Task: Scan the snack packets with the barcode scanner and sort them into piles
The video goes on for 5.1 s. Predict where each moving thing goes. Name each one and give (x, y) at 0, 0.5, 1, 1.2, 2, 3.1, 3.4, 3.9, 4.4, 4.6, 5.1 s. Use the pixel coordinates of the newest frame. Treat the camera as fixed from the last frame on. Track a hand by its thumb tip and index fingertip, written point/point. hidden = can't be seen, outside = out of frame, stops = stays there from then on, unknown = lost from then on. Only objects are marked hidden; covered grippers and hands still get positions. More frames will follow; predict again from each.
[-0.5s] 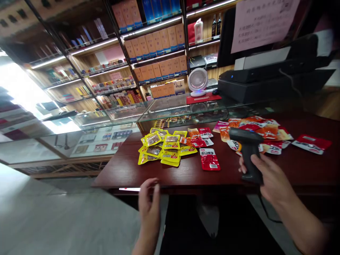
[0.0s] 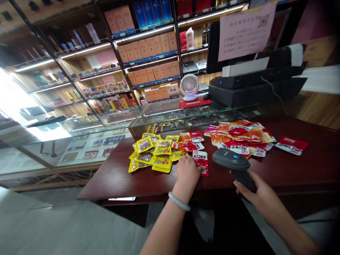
black barcode scanner: (236, 166) (237, 180) (220, 185) (218, 184) (224, 150) (224, 132) (220, 133) (234, 139) (239, 139) (236, 138) (226, 139)
red and white snack packet: (201, 162) (189, 155) (183, 157) (183, 157) (170, 146) (175, 136) hidden hidden hidden hidden hidden
red and white snack packet: hidden hidden hidden hidden (199, 130) (198, 127) (185, 129) (177, 133) stops
pink snack packet: (210, 130) (210, 130) (210, 130) (210, 130) (210, 130) (210, 130) (210, 130) (210, 130) (209, 127) (204, 129) (198, 129)
left hand: (207, 166)/(195, 163) (188, 155)/(184, 156) (182, 159)/(178, 158) (182, 159)/(178, 158) (168, 142)/(163, 139) (192, 134)/(192, 135) (181, 134)/(178, 134) (208, 131)/(201, 131) (207, 130)/(207, 131) (202, 129)/(202, 130) (193, 130)/(193, 130)
right hand: (234, 182)/(236, 173) (234, 196)/(232, 192) (217, 202)/(218, 198) (214, 201)/(216, 200) (224, 159)/(221, 157) (220, 134)/(219, 138) (217, 138)/(217, 141) (230, 143)/(230, 149) (235, 141)/(234, 147) (234, 142)/(233, 147) (222, 142)/(223, 147)

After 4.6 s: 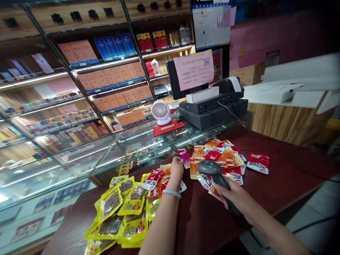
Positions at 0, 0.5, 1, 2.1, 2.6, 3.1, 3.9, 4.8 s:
black barcode scanner: (215, 175) (205, 178) (222, 178) (216, 183) (218, 182) (221, 182) (214, 183) (222, 177)
pink snack packet: (184, 158) (177, 161) (168, 174) (165, 175) (165, 175) (165, 175) hidden hidden
orange snack packet: hidden (195, 154) (195, 154) (186, 163) (158, 172) (166, 166) stops
orange snack packet: (195, 168) (195, 168) (195, 168) (195, 168) (195, 168) (195, 169) (174, 165) (174, 167)
left hand: (181, 161)/(182, 161) (171, 166)/(171, 165) (162, 165)/(160, 163) (183, 163)/(181, 165) (177, 164)/(173, 161) (189, 168)/(186, 169) (169, 164)/(166, 163) (194, 155)/(190, 154)
right hand: (213, 183)/(214, 184) (202, 186)/(205, 188) (221, 187)/(222, 191) (215, 193)/(214, 194) (218, 192)/(217, 193) (220, 191)/(219, 191) (213, 194)/(213, 195) (221, 186)/(219, 184)

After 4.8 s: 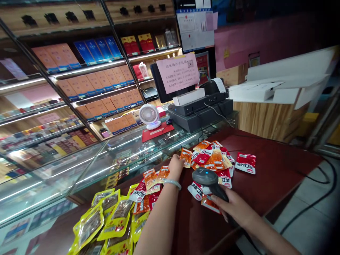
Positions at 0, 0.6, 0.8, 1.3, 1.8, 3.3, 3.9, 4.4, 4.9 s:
black barcode scanner: (210, 183) (206, 188) (208, 192) (219, 191) (216, 190) hidden (219, 188) (226, 191) (227, 192)
orange snack packet: (186, 157) (178, 165) (166, 168) (166, 171) stops
red and white snack packet: hidden (194, 194) (194, 194) (194, 194) (181, 177) (160, 187) (160, 187) hidden hidden
red and white snack packet: hidden hidden hidden hidden (206, 191) (199, 183) (193, 181) (172, 190) (164, 189)
orange snack packet: (210, 203) (210, 203) (210, 203) (210, 203) (210, 203) (210, 203) (210, 203) (210, 203) (204, 194)
left hand: (184, 160)/(180, 159) (175, 167)/(173, 169) (163, 170)/(161, 171) (197, 183)/(191, 180) (182, 178)/(176, 176) (200, 185)/(193, 182) (192, 184)/(185, 180) (174, 174)/(168, 172) (205, 191)/(196, 186)
right hand: (209, 194)/(208, 190) (205, 202)/(204, 198) (208, 207)/(207, 203) (219, 204)/(216, 196) (215, 204)/(215, 199) unknown

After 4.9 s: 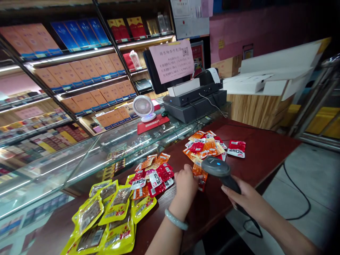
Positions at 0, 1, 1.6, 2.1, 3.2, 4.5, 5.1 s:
black barcode scanner: (220, 174) (214, 181) (220, 165) (224, 164) (216, 175) (208, 179) (219, 178)
orange snack packet: (200, 176) (163, 166) (162, 173) (162, 173) hidden hidden hidden
orange snack packet: hidden hidden hidden (198, 162) (198, 162) (178, 169) (149, 178)
left hand: (200, 175)/(191, 172) (160, 170)/(157, 167) (196, 149)/(190, 148) (199, 150)/(193, 146) unknown
right hand: (222, 185)/(219, 179) (218, 194)/(217, 193) (219, 176)/(218, 174) (223, 175)/(221, 172) (218, 188)/(215, 180) (210, 194)/(207, 187) (224, 192)/(219, 184)

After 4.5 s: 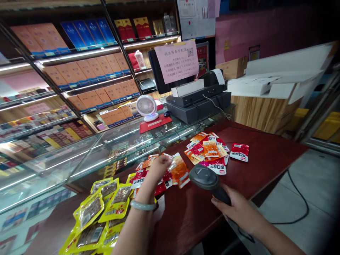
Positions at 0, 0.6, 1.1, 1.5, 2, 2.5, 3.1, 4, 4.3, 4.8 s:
black barcode scanner: (209, 182) (221, 181) (226, 180) (226, 182) (229, 183) (216, 185) (210, 182) (216, 178) (214, 183) (220, 184)
orange snack packet: (178, 170) (149, 178) (149, 178) (149, 178) (149, 178) (149, 178) hidden hidden hidden hidden
orange snack packet: (192, 157) (193, 157) (197, 169) (200, 176) (200, 179) (188, 177) (182, 175) (182, 175) (182, 175) hidden
red and white snack packet: hidden hidden (191, 151) (191, 151) (191, 151) (191, 151) (191, 151) (184, 157) (173, 167) (158, 173)
left hand: (171, 161)/(169, 165) (197, 163)/(190, 162) (204, 184)/(196, 170) (196, 176)/(193, 162) (195, 174)/(189, 167) (180, 171)/(176, 168) (171, 159)/(167, 154) (180, 156)/(175, 154) (171, 165)/(164, 161) (196, 157)/(191, 156)
right hand: (211, 197)/(208, 190) (225, 196)/(220, 188) (230, 195)/(224, 185) (230, 196)/(225, 188) (232, 199)/(229, 194) (219, 200)/(214, 191) (214, 197)/(209, 185) (218, 193)/(213, 182) (217, 200)/(213, 191) (223, 200)/(217, 189)

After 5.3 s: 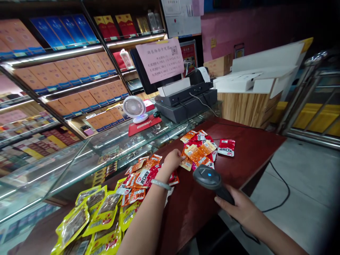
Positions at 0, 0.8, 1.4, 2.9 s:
black barcode scanner: (211, 181) (212, 182) (223, 184) (222, 182)
orange snack packet: (194, 154) (160, 167) (155, 176) hidden
orange snack packet: (186, 164) (186, 164) (196, 179) (155, 177)
left hand: (184, 158)/(181, 157) (156, 163)/(152, 163) (197, 180)/(190, 174) (193, 162)/(184, 157)
right hand: (214, 196)/(210, 185) (215, 197)/(211, 189) (228, 200)/(223, 189) (227, 197)/(222, 187)

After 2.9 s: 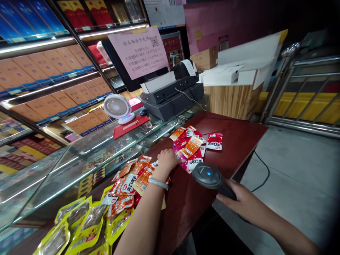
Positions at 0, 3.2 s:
black barcode scanner: (211, 179) (219, 172)
orange snack packet: (190, 148) (157, 171)
pink snack packet: (180, 154) (155, 216)
left hand: (183, 160)/(174, 156) (168, 169)/(159, 160)
right hand: (216, 195)/(211, 184) (221, 187)/(218, 181)

